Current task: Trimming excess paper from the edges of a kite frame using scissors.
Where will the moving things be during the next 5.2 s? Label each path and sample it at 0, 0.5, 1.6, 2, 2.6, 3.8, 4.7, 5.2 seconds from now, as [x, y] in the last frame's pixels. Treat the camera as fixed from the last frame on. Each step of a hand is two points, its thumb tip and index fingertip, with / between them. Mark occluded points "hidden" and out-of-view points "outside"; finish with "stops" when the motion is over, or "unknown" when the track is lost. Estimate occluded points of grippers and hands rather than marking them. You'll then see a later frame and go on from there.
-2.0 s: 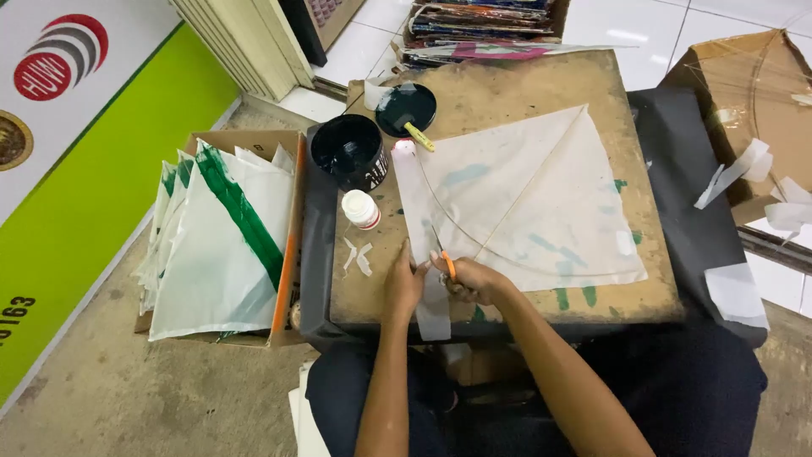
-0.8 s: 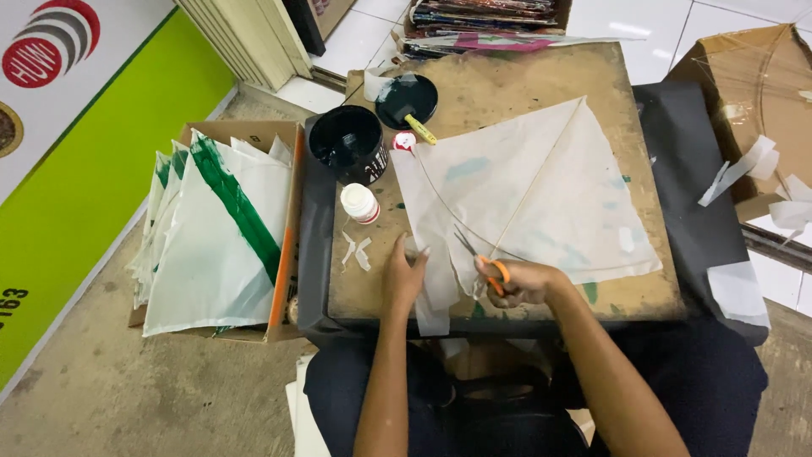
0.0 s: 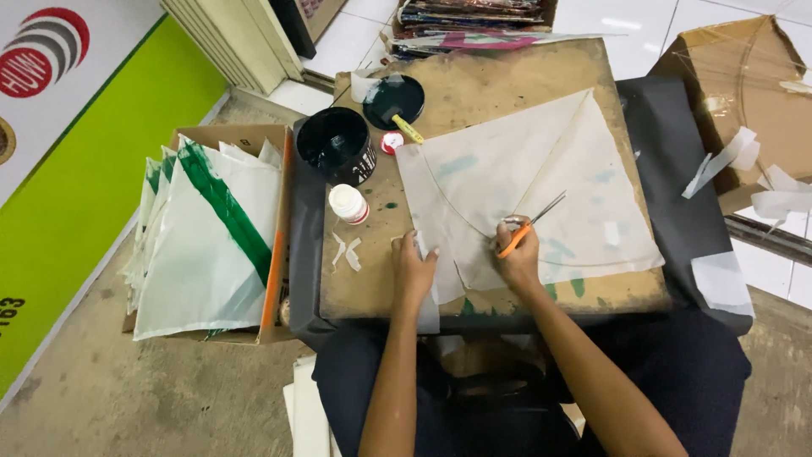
orange-handled scissors: [524, 230] [545, 234] [489, 266] [481, 255] [476, 248] [471, 246] [467, 241] [463, 240]
white paper kite with bamboo frame: [528, 197] [552, 202] [551, 202] [556, 202] [552, 202] stops
left hand: [435, 250]/[414, 232] [455, 255]/[426, 240] [444, 251]/[421, 230] [460, 250]/[431, 226] [455, 248]/[428, 228] [445, 243]/[425, 235] [441, 240]/[421, 230] [438, 244]/[422, 228]
right hand: [498, 223]/[501, 221] [520, 225]/[523, 224] [485, 254]/[484, 286] [471, 246]/[474, 277] [459, 243]/[474, 267] [463, 234]/[468, 266] [447, 229]/[466, 259] [448, 239]/[466, 260]

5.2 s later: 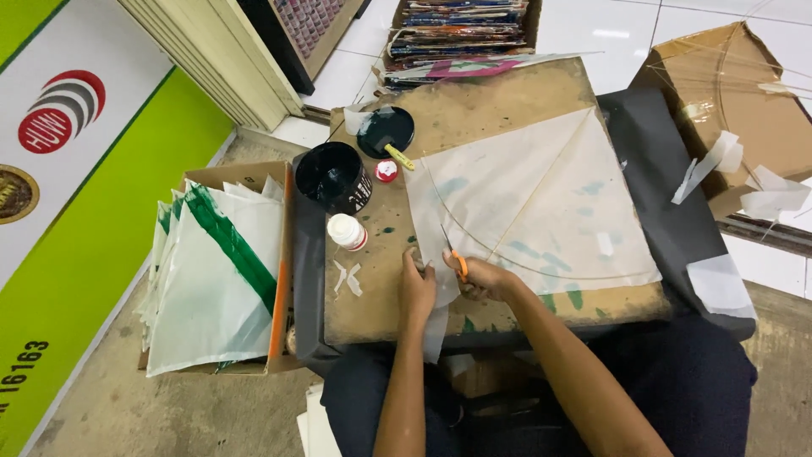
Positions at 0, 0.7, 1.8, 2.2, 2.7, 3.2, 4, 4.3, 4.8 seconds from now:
right hand: [441, 258]/[460, 278] [438, 261]/[462, 280] [431, 252]/[455, 271] [432, 255]/[455, 274] [431, 251]/[453, 270] [433, 257]/[453, 273] [431, 251]/[451, 268] [431, 256]/[451, 271] [423, 245]/[450, 270]

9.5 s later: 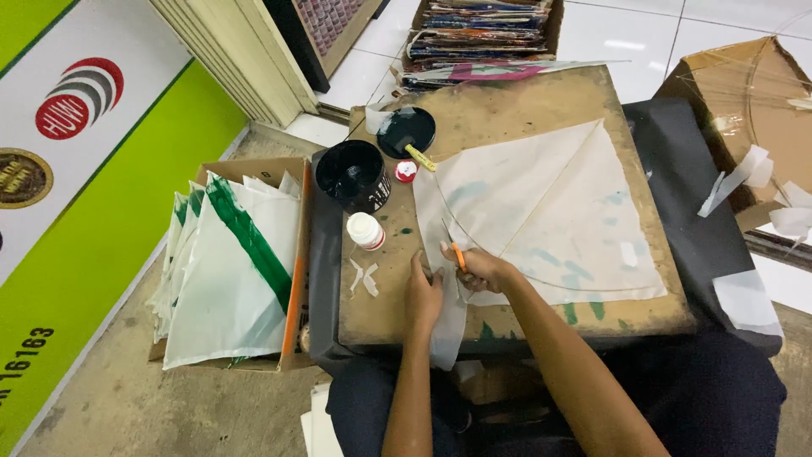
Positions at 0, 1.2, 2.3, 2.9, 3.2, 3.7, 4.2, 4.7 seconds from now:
orange-handled scissors: [455, 249] [463, 276] [451, 270] [448, 267] [446, 266] [454, 271] [521, 237] [551, 248]
white paper kite with bamboo frame: [540, 220] [534, 232] [527, 228] [525, 230] [524, 230] [524, 229] [524, 231] [548, 233]
left hand: [439, 271]/[421, 252] [436, 265]/[420, 261] [432, 268]/[417, 259] [434, 269]/[417, 259] [433, 268]/[417, 258] [434, 269]/[415, 259] [432, 270]/[418, 268] [444, 269]/[429, 262]
right hand: [438, 248]/[459, 266] [446, 280]/[472, 298] [433, 278]/[458, 292] [439, 278]/[453, 284] [438, 280]/[450, 289] [442, 280]/[465, 296] [504, 235]/[507, 251] [524, 247]/[528, 238]

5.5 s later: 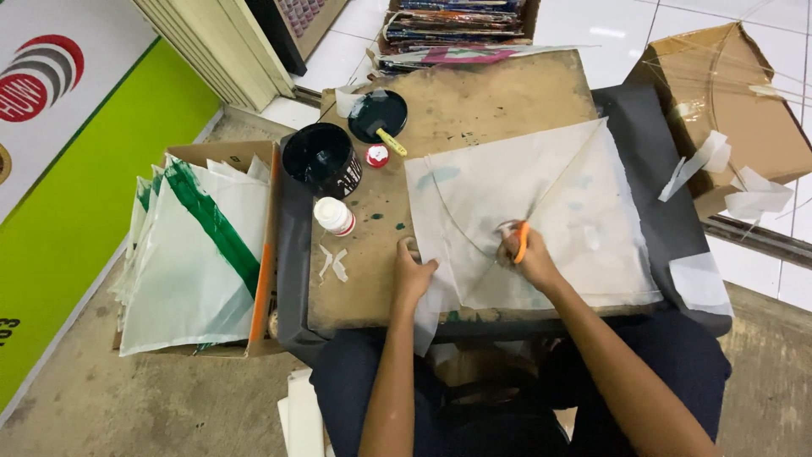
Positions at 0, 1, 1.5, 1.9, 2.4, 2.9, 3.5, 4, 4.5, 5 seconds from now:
orange-handled scissors: [524, 234] [461, 254] [446, 247] [440, 241] [439, 237] [439, 237] [440, 236] [436, 233] stops
left hand: [437, 261]/[410, 241] [431, 244]/[409, 227] [426, 246]/[409, 227] [420, 242]/[403, 228] [422, 243]/[405, 228] [416, 242]/[402, 228] stops
right hand: [501, 229]/[498, 236] [446, 245]/[457, 270] [425, 240]/[450, 264] [422, 241]/[446, 261] [424, 236]/[444, 256] [422, 234]/[442, 256] [426, 226]/[440, 251] [420, 232]/[440, 252] stops

